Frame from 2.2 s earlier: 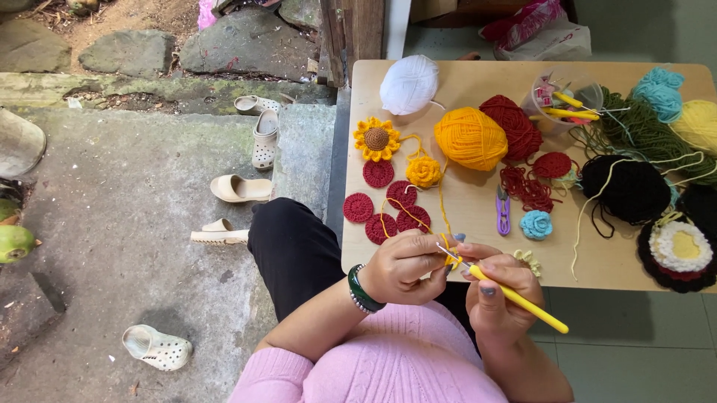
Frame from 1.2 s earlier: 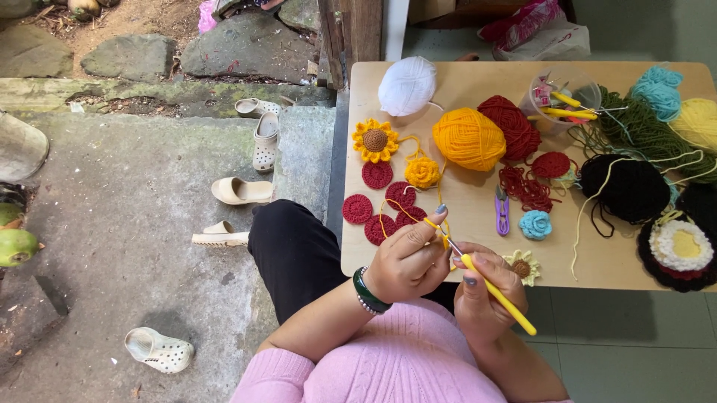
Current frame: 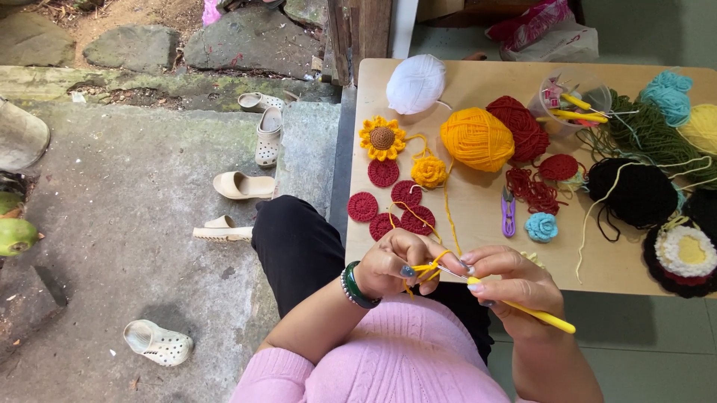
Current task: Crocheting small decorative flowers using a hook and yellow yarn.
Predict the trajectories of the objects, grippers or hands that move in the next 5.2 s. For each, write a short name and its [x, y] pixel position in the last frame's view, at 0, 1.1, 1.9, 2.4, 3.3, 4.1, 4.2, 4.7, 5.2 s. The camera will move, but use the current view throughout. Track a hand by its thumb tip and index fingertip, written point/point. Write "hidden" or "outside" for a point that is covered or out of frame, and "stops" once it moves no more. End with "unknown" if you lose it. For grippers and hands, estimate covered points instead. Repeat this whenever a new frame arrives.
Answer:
yellow-handled crochet hook: [507, 302] [521, 288] [515, 272] [500, 276] [495, 274] [496, 287] [497, 289] [502, 294] [501, 296]
yellow yarn crochet piece in progress: [428, 269] [435, 268] [439, 271] [439, 272] [442, 252] [443, 250] [443, 250] [446, 249] [449, 249]
left hand: [412, 274]/[406, 279] [415, 269]/[411, 270] [431, 280]/[425, 283] [436, 275]/[430, 278] [443, 265]/[430, 273] [430, 258]/[427, 271] [430, 258]/[428, 271] [437, 249]/[450, 263] [450, 257]/[451, 253]
right hand: [486, 299]/[476, 296] [500, 291]/[484, 280] [500, 275]/[484, 269] [496, 276]/[478, 272] [484, 272]/[479, 256] [478, 278]/[479, 263] [478, 279]/[481, 264] [479, 283]/[483, 270] [478, 284]/[483, 271]

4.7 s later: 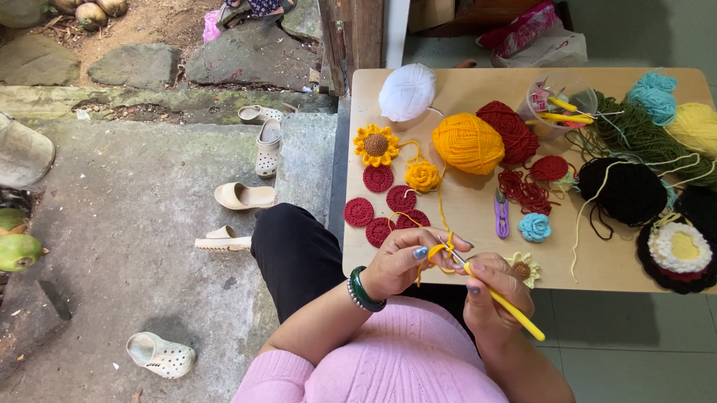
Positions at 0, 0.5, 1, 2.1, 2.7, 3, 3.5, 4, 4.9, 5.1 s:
yellow-handled crochet hook: [494, 292] [493, 295] [494, 294] [505, 299] [505, 296] [495, 282] [501, 281] [501, 281] [461, 270] [457, 271]
yellow yarn crochet piece in progress: [438, 250] [442, 250] [449, 257] [460, 266] [458, 264] [461, 249] [461, 253] [455, 256] [442, 244] [440, 246]
left hand: [430, 250]/[443, 264] [443, 258]/[444, 254] [449, 268]/[449, 276] [458, 286]/[462, 281] [443, 264]/[455, 278] [443, 252]/[454, 274] [438, 247]/[449, 248] [429, 243]/[429, 250] [443, 252]/[443, 242] [442, 252]/[441, 244]
right hand: [472, 283]/[475, 269] [471, 283]/[476, 270] [474, 282]/[477, 271] [489, 289]/[490, 278] [489, 284]/[489, 274] [468, 266]/[480, 264] [469, 262]/[486, 263] [471, 261]/[482, 262] [448, 260]/[457, 229] [452, 257]/[458, 229]

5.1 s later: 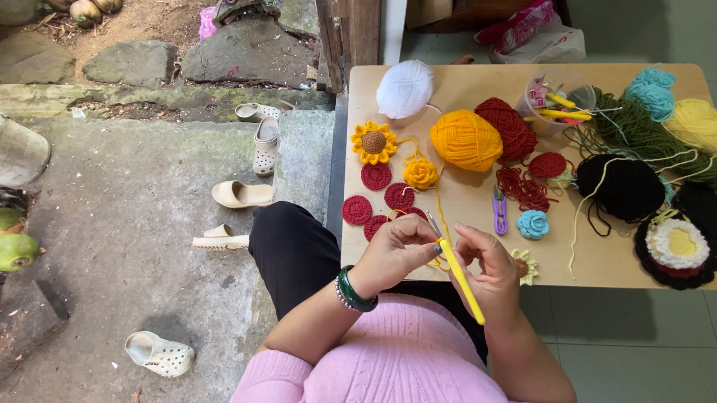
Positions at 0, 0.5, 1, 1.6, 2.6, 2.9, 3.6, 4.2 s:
yellow-handled crochet hook: [456, 269] [452, 272] [468, 290] [511, 265] [507, 309] [525, 284] [521, 285] [513, 299]
yellow yarn crochet piece in progress: [439, 244] [438, 245] [441, 244] [449, 242] [450, 263] [463, 232] [456, 233] [453, 249]
left hand: [441, 250]/[440, 242] [440, 249]/[439, 243] [444, 250]/[443, 244] [427, 246]/[442, 228] [455, 321]/[474, 233] [447, 236]/[459, 247] [430, 204]/[457, 238] [443, 275]/[450, 241]
right hand: [451, 255]/[458, 227] [459, 254]/[459, 230] [446, 270]/[452, 233] [464, 237]/[464, 229] [457, 274]/[458, 266] [477, 245]/[482, 241] [477, 252]/[478, 248] [472, 264]/[473, 259]

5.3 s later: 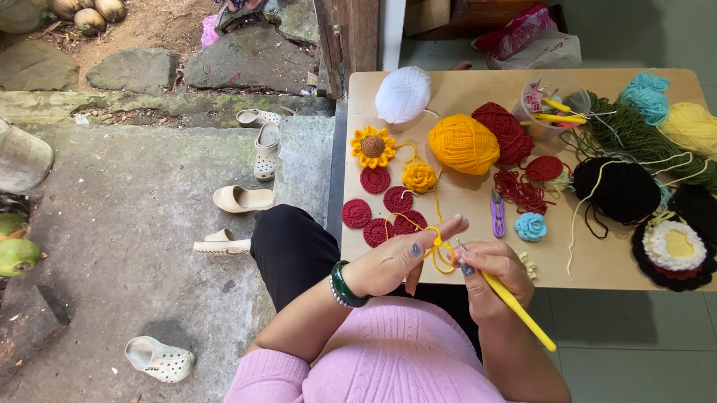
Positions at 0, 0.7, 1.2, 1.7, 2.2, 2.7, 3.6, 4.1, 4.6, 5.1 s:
yellow-handled crochet hook: [505, 296] [479, 259] [460, 266] [473, 269] [458, 291] [427, 300] [468, 280] [461, 273] [480, 275] [470, 271]
yellow yarn crochet piece in progress: [444, 251] [433, 236] [436, 240] [439, 243] [428, 247] [424, 227] [434, 235] stops
left hand: [425, 244]/[463, 214] [394, 248]/[451, 225] [355, 235]/[453, 217] [354, 238]/[450, 219] [383, 261]/[449, 233] [388, 225]/[441, 199] [431, 237]/[439, 212] [430, 238]/[435, 235] [423, 247]/[441, 223] [429, 238]/[434, 230]
right hand: [465, 264]/[464, 257] [437, 242]/[464, 229] [425, 250]/[450, 238] [440, 246]/[449, 237] [416, 266]/[417, 259] [398, 274]/[397, 267] [437, 245]/[435, 247] [440, 240]/[441, 231] [445, 239]/[442, 237] [443, 239]/[437, 237]

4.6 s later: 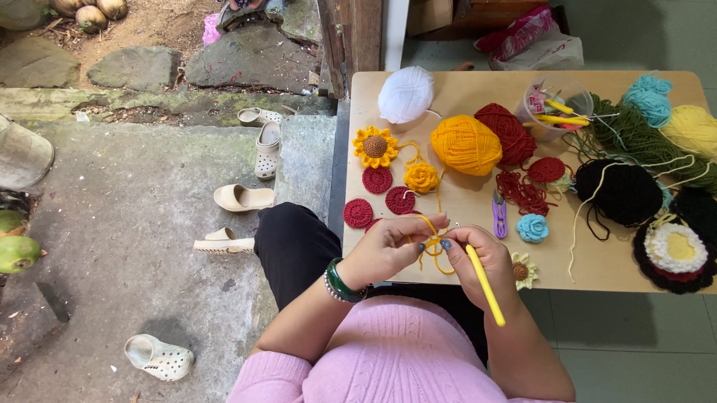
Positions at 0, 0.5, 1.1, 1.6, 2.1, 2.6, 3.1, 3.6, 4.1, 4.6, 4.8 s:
yellow-handled crochet hook: [482, 276] [472, 272] [509, 267] [491, 262] [472, 249] [472, 252] [486, 255] [483, 258] [483, 255] [479, 275] [480, 279]
yellow yarn crochet piece in progress: [434, 243] [433, 238] [427, 239] [436, 243] [437, 246] [440, 250] [451, 270] [449, 260] [452, 260] [453, 269] [453, 272]
left hand: [426, 248]/[443, 224] [431, 239]/[436, 231] [426, 232]/[427, 209] [434, 240]/[434, 215] [444, 252]/[444, 231] [440, 256]/[444, 220] [450, 277]/[455, 233] [445, 279]/[447, 232] [445, 274]/[453, 228] [443, 286]/[455, 241] [443, 288]/[456, 241]
right hand: [447, 240]/[444, 238] [445, 240]/[439, 238] [479, 247]/[471, 244] [482, 250]/[459, 242] [485, 235]/[461, 239] [490, 236]/[468, 246] [498, 244]/[481, 269] [507, 239]/[485, 253] [503, 243]/[480, 250] [507, 250]/[490, 274] [511, 252]/[493, 277]

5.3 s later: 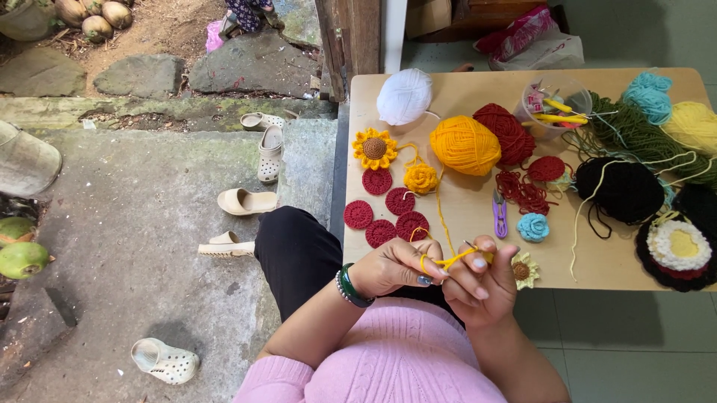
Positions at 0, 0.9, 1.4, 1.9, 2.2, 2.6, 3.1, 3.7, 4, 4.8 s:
yellow-handled crochet hook: [486, 255] [505, 272] [493, 270] [483, 261] [474, 261] [483, 261] [485, 262] [484, 260] [483, 257] [498, 265]
yellow yarn crochet piece in progress: [450, 261] [446, 244] [442, 249] [433, 249] [429, 248] [435, 246] [438, 242] [442, 254] [440, 249] [432, 245]
left hand: [428, 283]/[439, 271] [417, 274]/[437, 250] [435, 259]/[445, 217] [419, 249]/[432, 213] [423, 244]/[427, 206] [435, 264]/[439, 227] [441, 263]/[441, 220] [445, 262]/[445, 212] [439, 258]/[439, 210] [433, 250]/[431, 209]
right hand: [512, 248]/[489, 247] [504, 263]/[485, 263] [480, 255]/[464, 246] [465, 247]/[451, 242] [456, 248]/[444, 244] [472, 246]/[457, 242] [471, 247]/[459, 238] [481, 251]/[457, 241] [479, 246]/[457, 241] [487, 257]/[468, 253]

